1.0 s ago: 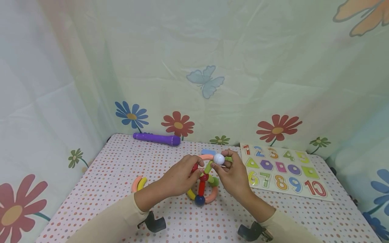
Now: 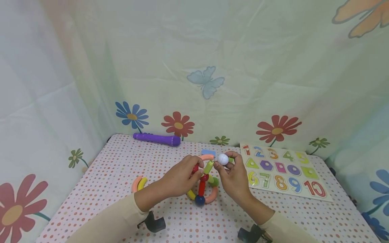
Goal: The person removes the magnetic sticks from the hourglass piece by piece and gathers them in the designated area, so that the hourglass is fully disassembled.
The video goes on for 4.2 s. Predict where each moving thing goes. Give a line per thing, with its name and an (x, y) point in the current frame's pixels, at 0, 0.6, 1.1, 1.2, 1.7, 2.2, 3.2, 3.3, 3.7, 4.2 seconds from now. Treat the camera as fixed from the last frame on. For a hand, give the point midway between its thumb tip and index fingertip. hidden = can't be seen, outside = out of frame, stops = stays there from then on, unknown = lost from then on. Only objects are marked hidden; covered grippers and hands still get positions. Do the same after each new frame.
white magnetic ball: (222, 159) (232, 153) (240, 154) (241, 155) (240, 156) (238, 158) stops
right hand: (228, 160) (239, 153) (248, 155) (249, 155) (248, 156) (246, 158) (235, 161) (231, 164) (213, 175) (201, 173)

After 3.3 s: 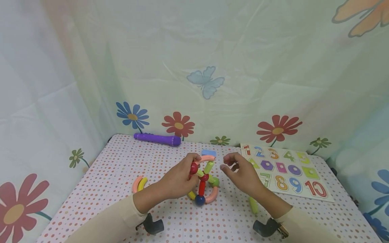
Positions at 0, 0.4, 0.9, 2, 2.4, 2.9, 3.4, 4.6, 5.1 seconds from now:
pink curved magnetic stick: (206, 158) (205, 157) (203, 157) (200, 159) (198, 160) (195, 161) (185, 163) (166, 187) (165, 187)
red magnetic ball: (194, 168) (193, 168) (193, 170) (194, 175) (195, 177) (196, 179) stops
left hand: (208, 168) (207, 168) (204, 170) (204, 168) (204, 172) (203, 175) (194, 176) (177, 194) (178, 187)
right hand: (231, 164) (213, 175) (201, 172) (202, 177) (203, 180) (204, 181) (207, 182) stops

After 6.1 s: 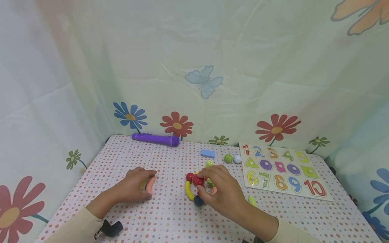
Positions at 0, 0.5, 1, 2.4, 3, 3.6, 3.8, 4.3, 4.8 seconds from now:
red magnetic ball: (198, 180) (198, 180) (198, 180) (209, 179) (244, 168) (239, 165) stops
left hand: (163, 184) (162, 185) (198, 179) (212, 179) stops
right hand: (206, 183) (206, 183) (207, 182) (216, 180) (253, 170) (248, 166) (247, 166) (245, 164) (222, 167)

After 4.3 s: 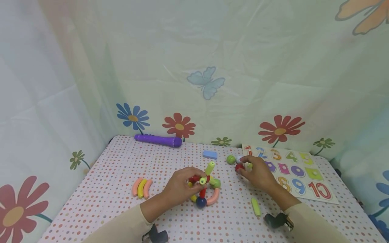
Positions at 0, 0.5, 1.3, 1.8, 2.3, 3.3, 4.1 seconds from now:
light green magnetic stick: (210, 168) (210, 168) (209, 168) (224, 167) (248, 179) (262, 205) hidden
right hand: (247, 166) (224, 168) (218, 169) (232, 168) (254, 181) (268, 208) (244, 186)

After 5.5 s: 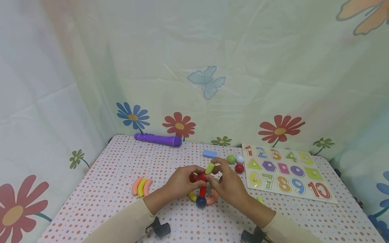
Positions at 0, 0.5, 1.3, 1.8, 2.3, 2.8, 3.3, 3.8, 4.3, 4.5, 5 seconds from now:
light green magnetic stick: (210, 168) (214, 168) (239, 196) (248, 205) (250, 207) (251, 206) (251, 205) hidden hidden hidden hidden
left hand: (214, 178) (214, 178) (214, 178) (214, 178) (215, 178) (215, 178) (215, 178) (211, 181) (212, 189) stops
right hand: (218, 170) (221, 169) (246, 198) (254, 208) (256, 210) (255, 210) (247, 204) (232, 187) (216, 177) (214, 177) (213, 178)

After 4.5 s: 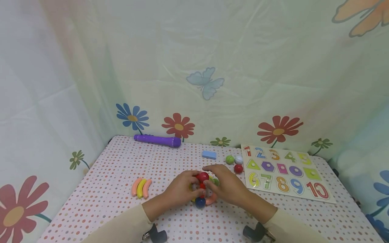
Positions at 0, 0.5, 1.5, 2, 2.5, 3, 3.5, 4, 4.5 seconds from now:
red magnetic ball: (204, 178) (203, 177) (203, 177) (203, 177) (204, 177) (203, 177) (203, 177) (204, 177) (210, 168)
right hand: (213, 177) (212, 179) (211, 179) (212, 179) (211, 179) (211, 178) (211, 179) (211, 179) (217, 170)

